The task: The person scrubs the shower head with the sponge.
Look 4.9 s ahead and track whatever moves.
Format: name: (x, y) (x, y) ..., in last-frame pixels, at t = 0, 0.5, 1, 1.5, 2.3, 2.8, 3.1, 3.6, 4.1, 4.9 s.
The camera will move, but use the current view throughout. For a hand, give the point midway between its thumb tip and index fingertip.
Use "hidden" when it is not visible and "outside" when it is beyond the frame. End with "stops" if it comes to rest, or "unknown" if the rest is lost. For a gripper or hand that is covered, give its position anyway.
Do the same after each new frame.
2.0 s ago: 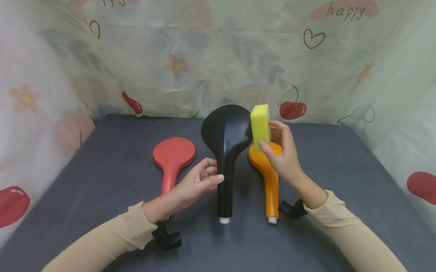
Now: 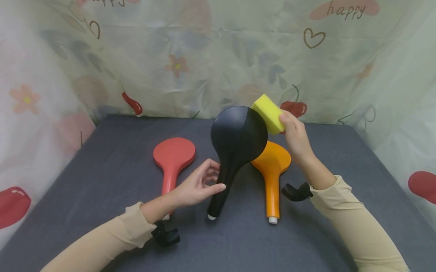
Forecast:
black shower head: (234, 150) (237, 152) (238, 155) (239, 157) (240, 158) (240, 159) (240, 158) (239, 161) (235, 169) (230, 172)
yellow sponge: (268, 114) (262, 108) (261, 110) (255, 109) (244, 108) (230, 115) (241, 109) (229, 118) (221, 133) (221, 146)
right hand: (275, 114) (270, 107) (267, 109) (259, 107) (248, 106) (232, 117) (240, 109) (228, 123) (221, 142) (226, 157)

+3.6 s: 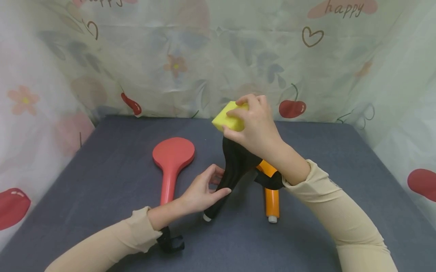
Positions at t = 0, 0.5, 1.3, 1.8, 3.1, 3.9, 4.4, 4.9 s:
black shower head: (238, 160) (234, 168) (230, 172) (229, 158) (231, 146) (232, 150) (228, 157) (228, 174)
yellow sponge: (228, 118) (219, 133) (220, 146) (237, 136) (268, 134) (256, 137) (243, 137) (226, 149)
left hand: (229, 182) (228, 181) (225, 175) (223, 172) (222, 165) (231, 174) (227, 175) (227, 176)
right hand: (227, 123) (220, 141) (225, 156) (242, 147) (264, 133) (254, 141) (247, 142) (231, 154)

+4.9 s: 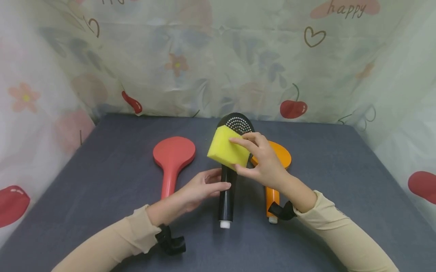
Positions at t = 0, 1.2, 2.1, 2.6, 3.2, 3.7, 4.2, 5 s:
black shower head: (230, 173) (233, 160) (236, 157) stops
yellow sponge: (228, 148) (236, 134) (243, 128) (242, 126) (238, 127) (244, 124) (237, 127) (247, 120)
right hand: (233, 152) (240, 139) (244, 132) (243, 131) (240, 132) (245, 129) (238, 133) (247, 124)

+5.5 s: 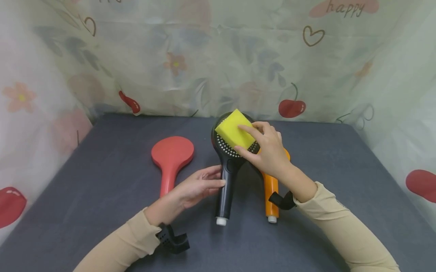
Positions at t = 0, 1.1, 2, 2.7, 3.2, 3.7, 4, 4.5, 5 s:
black shower head: (231, 155) (221, 149) (215, 141) (219, 143) (221, 139) (218, 140) (217, 140) (217, 135) (218, 141)
yellow sponge: (235, 130) (240, 142) (233, 155) (235, 162) (232, 163) (230, 181) (232, 195) (232, 158) (233, 188)
left hand: (225, 173) (221, 166) (221, 161) (215, 150) (216, 149) (212, 143) (210, 142) (212, 145) (209, 143)
right hand: (237, 138) (243, 147) (237, 163) (239, 169) (236, 169) (234, 186) (237, 199) (236, 167) (237, 194)

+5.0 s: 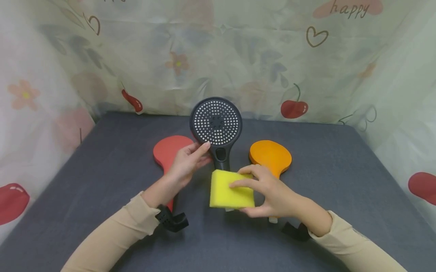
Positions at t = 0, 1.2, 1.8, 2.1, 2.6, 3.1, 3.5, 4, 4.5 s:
yellow sponge: (231, 190) (236, 164) (236, 180) (238, 158) (238, 150) (234, 153) (228, 165) (227, 190) (231, 203)
right hand: (235, 196) (241, 171) (242, 186) (244, 167) (239, 158) (239, 161) (236, 171) (234, 192) (238, 203)

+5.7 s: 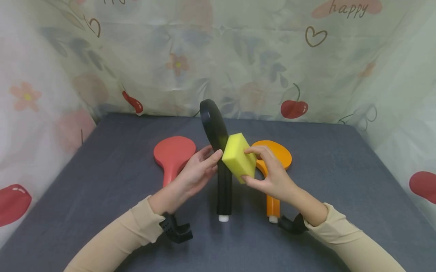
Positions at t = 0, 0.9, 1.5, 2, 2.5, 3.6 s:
yellow sponge: (239, 157) (238, 174) (227, 201) (230, 175) (237, 152) (239, 166)
left hand: (219, 147) (223, 156) (219, 147) (219, 147) (218, 146) (215, 139)
right hand: (244, 164) (244, 181) (235, 205) (237, 181) (242, 161) (239, 172)

